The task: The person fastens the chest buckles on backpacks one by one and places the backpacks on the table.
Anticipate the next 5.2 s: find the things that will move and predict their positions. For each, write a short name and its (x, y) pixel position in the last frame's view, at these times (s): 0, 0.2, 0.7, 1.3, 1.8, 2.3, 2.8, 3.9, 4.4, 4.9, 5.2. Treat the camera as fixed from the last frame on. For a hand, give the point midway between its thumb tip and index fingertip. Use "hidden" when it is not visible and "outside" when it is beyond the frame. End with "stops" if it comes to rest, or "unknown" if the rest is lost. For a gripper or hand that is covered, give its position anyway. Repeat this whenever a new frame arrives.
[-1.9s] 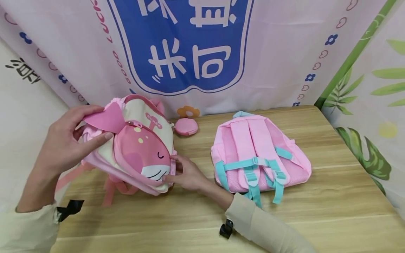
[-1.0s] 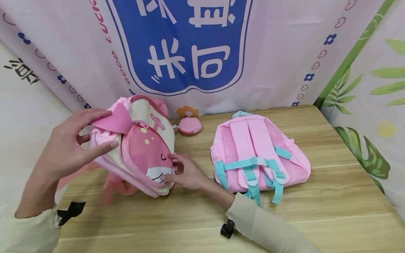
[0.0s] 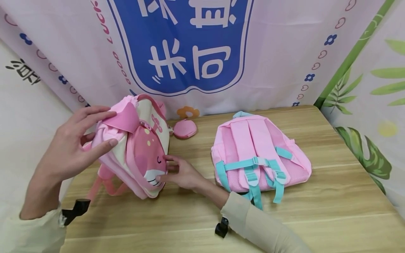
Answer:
pink whale backpack with peach straps: (134, 145) (134, 146) (136, 146) (140, 146) (145, 147) (155, 148) (165, 148) (175, 152) (170, 156) (167, 160) (167, 160)
left hand: (112, 129) (119, 130) (124, 130) (132, 130) (140, 129) (149, 131) (139, 134) (133, 163) (131, 167) (128, 169) (129, 170)
right hand: (154, 166) (152, 168) (154, 167) (162, 162) (164, 144) (164, 126) (177, 125) (198, 141) (195, 155) (197, 167) (196, 169)

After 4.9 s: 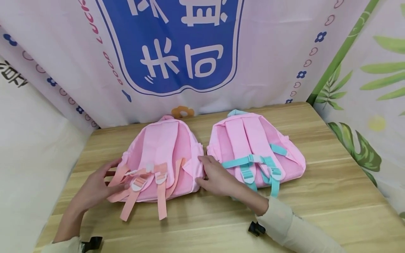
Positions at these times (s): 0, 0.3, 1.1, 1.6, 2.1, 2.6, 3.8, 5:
left hand: (122, 172) (123, 172) (121, 169) (128, 169) (129, 171) (131, 173) (133, 176) (131, 170)
right hand: (192, 167) (192, 169) (187, 170) (168, 167) (165, 169) (164, 168) (147, 167) (156, 168)

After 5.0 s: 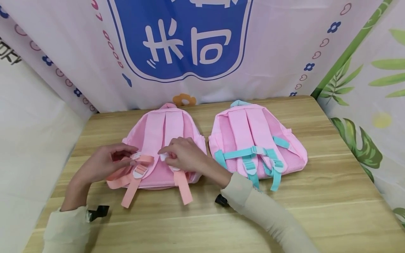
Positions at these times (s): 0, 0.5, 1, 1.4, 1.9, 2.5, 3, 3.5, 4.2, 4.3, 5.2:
left hand: (132, 158) (135, 156) (140, 159) (143, 157) (145, 156) (146, 157) (147, 157) (146, 157) (150, 158) stops

